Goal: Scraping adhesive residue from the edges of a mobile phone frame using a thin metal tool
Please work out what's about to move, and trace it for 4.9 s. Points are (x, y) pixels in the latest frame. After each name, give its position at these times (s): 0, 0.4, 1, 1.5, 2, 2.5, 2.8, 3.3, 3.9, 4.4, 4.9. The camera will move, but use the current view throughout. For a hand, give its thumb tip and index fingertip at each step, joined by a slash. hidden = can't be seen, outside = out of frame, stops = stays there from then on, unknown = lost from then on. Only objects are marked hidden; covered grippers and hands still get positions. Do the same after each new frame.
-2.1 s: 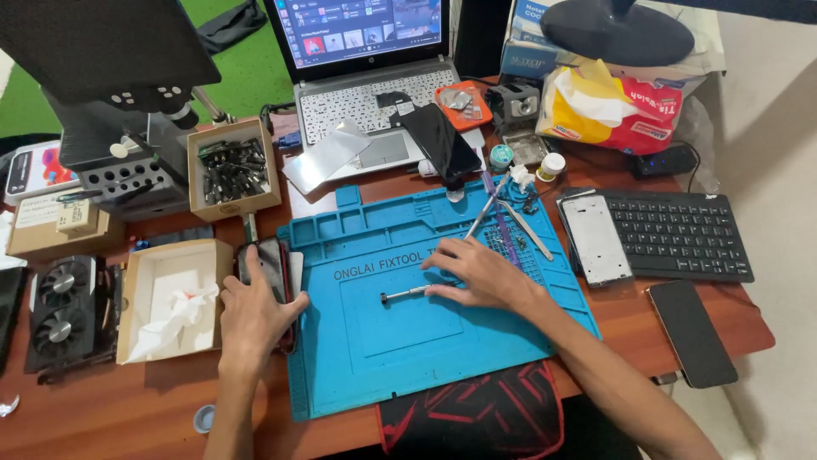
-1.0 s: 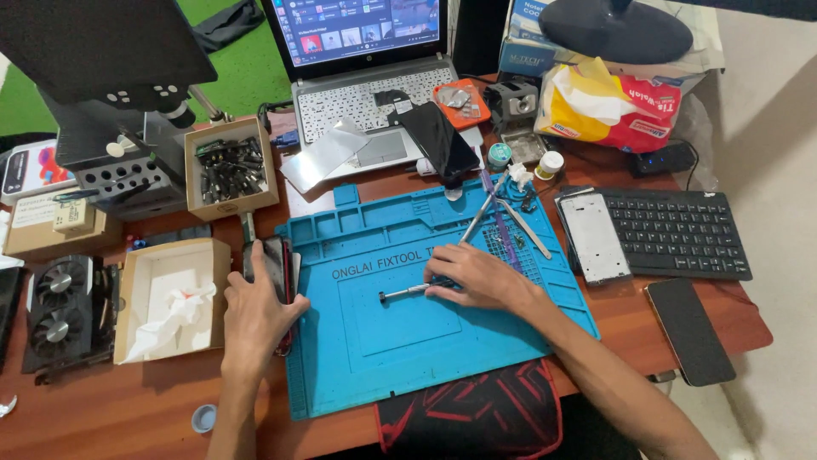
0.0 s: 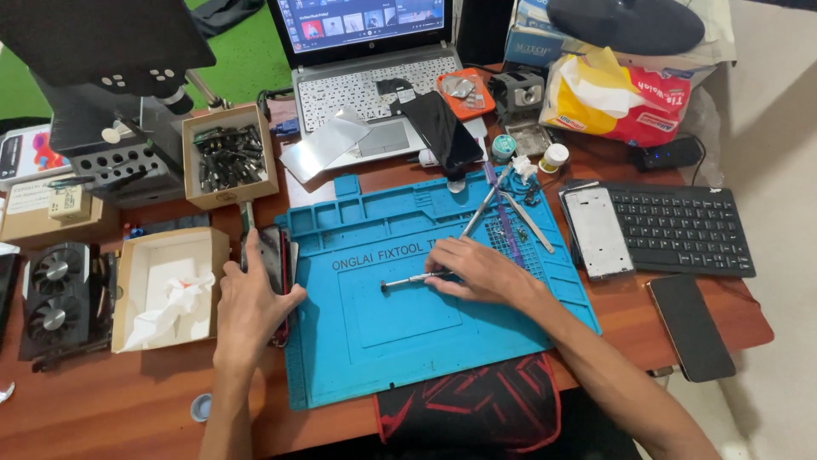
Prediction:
silver precision screwdriver with black cap: (416, 279) (413, 279) (414, 279) (429, 265) (447, 254) (465, 225) (464, 224) (450, 234) stops
grey phone frame: (266, 266) (262, 265) (326, 242) (372, 226) stops
red phone body with exposed battery: (285, 281) (280, 277) (341, 253) (383, 239) (384, 240) (384, 239) (384, 239) (383, 240) (373, 265) (362, 280) (362, 280)
silver-blue phone back cover: (294, 261) (289, 256) (354, 236) (396, 223) stops
left hand: (297, 289)/(249, 234) (295, 284)/(247, 230) (351, 264)/(320, 199) (389, 245)/(373, 182) (392, 247)/(376, 185) (390, 246)/(377, 187) (392, 245)/(376, 185) (400, 246)/(376, 183) (405, 244)/(365, 176) (384, 225)/(359, 172) (363, 205)/(355, 205)
right hand: (429, 283)/(435, 275) (428, 284)/(434, 275) (427, 286)/(433, 275) (446, 274)/(436, 252) (448, 247)/(448, 247) (464, 223)/(451, 236) (461, 220)/(440, 231) (443, 239)/(425, 231) (444, 240)/(431, 231) stops

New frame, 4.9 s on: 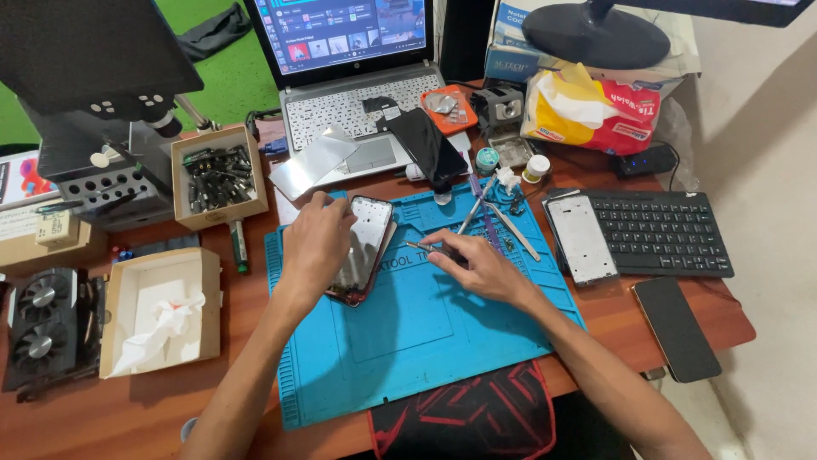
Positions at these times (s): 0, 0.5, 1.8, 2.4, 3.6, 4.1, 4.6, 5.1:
silver precision screwdriver with black cap: (442, 250) (458, 216) (427, 176) stops
left hand: (353, 221)/(346, 221) (364, 224)/(340, 236) (358, 220)/(341, 226) (363, 227)/(345, 228) (366, 232)/(347, 228) (375, 240)/(352, 223) (386, 248)/(356, 208) (382, 249)/(359, 207)
right hand: (432, 256)/(423, 245) (446, 224)/(453, 214) (415, 178)/(416, 182) (425, 237)/(413, 230) (423, 241)/(406, 234) stops

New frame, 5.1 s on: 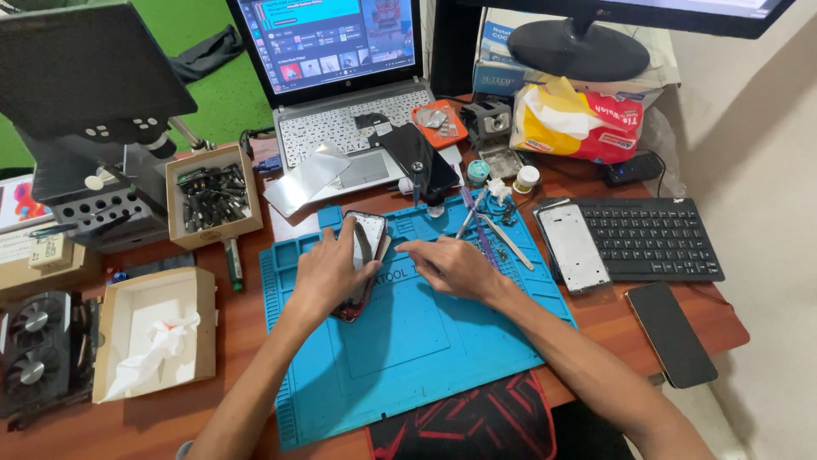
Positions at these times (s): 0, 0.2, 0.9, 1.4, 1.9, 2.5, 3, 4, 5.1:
grey phone frame: (355, 257) (356, 257) (355, 253) (371, 245) (397, 257) (399, 245) (407, 233) (429, 223) (415, 236)
red phone body with exposed battery: (351, 309) (351, 309) (351, 309) (351, 309) (351, 309) (351, 309) (351, 309) (353, 254) (327, 235)
silver-blue phone back cover: (384, 249) (384, 249) (384, 249) (384, 249) (384, 249) (384, 249) (382, 252) (378, 257) (354, 225)
left hand: (377, 262)/(353, 222) (374, 262)/(352, 221) (371, 256)/(347, 213) (391, 253)/(363, 205) (417, 269)/(387, 217) (387, 281)/(404, 213) (395, 265)/(366, 187) (374, 279)/(351, 208) (325, 267)/(334, 187)
right hand: (416, 256)/(399, 249) (417, 258)/(399, 249) (416, 259)/(398, 248) (414, 252)/(402, 245) (429, 227)/(420, 215) (424, 228)/(415, 215) (445, 204)/(431, 203) (471, 193)/(457, 195) (452, 205)/(438, 207)

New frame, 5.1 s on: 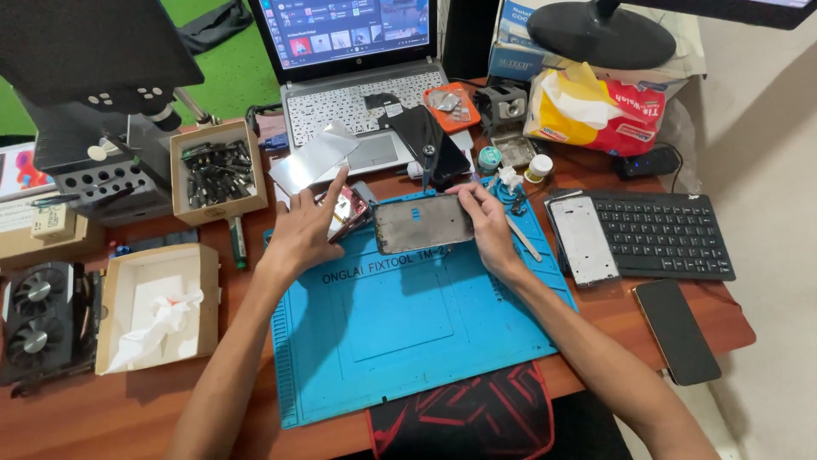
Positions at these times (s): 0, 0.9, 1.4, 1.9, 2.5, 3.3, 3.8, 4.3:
grey phone frame: (424, 222) (388, 224) (395, 275) (397, 288) (395, 294) stops
red phone body with exposed battery: (334, 217) (309, 225) stops
left hand: (330, 250)/(343, 168) (394, 222)/(392, 195) (409, 252)/(414, 243) (424, 267)/(413, 260) (423, 279)/(417, 266) (420, 278)/(422, 266) (421, 285)/(429, 267) (432, 286)/(424, 256)
right hand: (463, 191)/(449, 193) (419, 237)/(416, 229) (426, 225)/(419, 213) (412, 238)/(406, 231) (409, 244)/(422, 249) (412, 246)/(414, 243) (415, 246)/(418, 250) (410, 243)/(423, 251)

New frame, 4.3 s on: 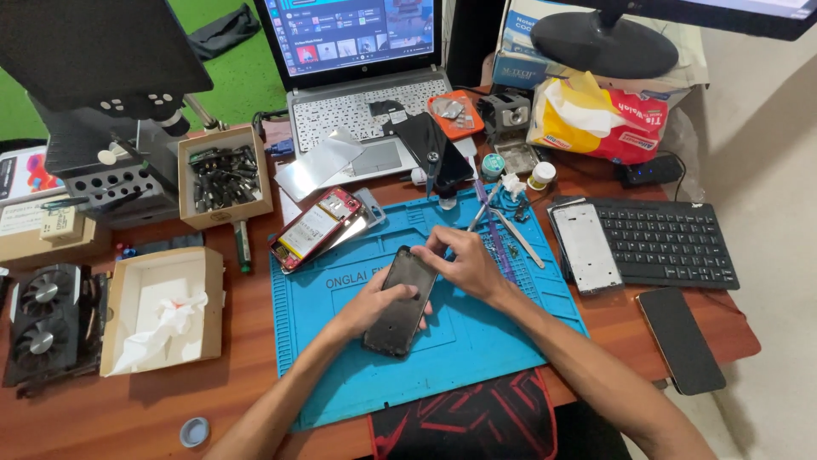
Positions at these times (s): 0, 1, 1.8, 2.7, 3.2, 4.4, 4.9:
grey phone frame: (400, 302) (396, 294) (400, 308) (398, 302) (399, 299) (399, 292) (404, 286)
left hand: (437, 291)/(429, 262) (423, 283)/(424, 268) (434, 297)/(432, 298) (430, 288)/(431, 287) (445, 295)/(430, 270) (433, 271)/(420, 257) (398, 239)/(418, 247)
right hand: (415, 249)/(428, 256) (421, 245)/(411, 240) (408, 255)/(434, 263) (418, 242)/(418, 249) (420, 244)/(420, 242) (411, 284)/(417, 272) (421, 232)/(411, 237)

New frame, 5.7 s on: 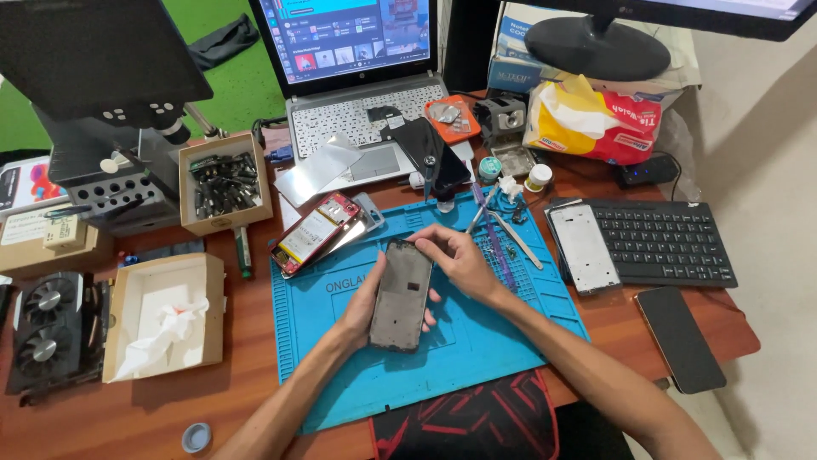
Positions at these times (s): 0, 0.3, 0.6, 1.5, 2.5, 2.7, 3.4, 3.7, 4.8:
thin metal scraping knife: (479, 216) (479, 216) (479, 216) (479, 216) (457, 214) (464, 199) (426, 239) stops
left hand: (382, 245)/(443, 288) (388, 252)/(436, 307) (398, 261)/(433, 324) (382, 245)/(435, 297) (375, 251)/(424, 265) (373, 250)/(425, 265) (378, 252)/(433, 282) (380, 253)/(433, 289) (379, 250)/(434, 289)
right hand: (414, 239)/(405, 241) (410, 248)/(411, 250) (410, 252)/(428, 265) (431, 226)/(438, 232) (463, 224)/(460, 221) (462, 207)/(470, 201) (419, 254)/(417, 244) (421, 250)/(419, 247) (423, 249)/(428, 248)

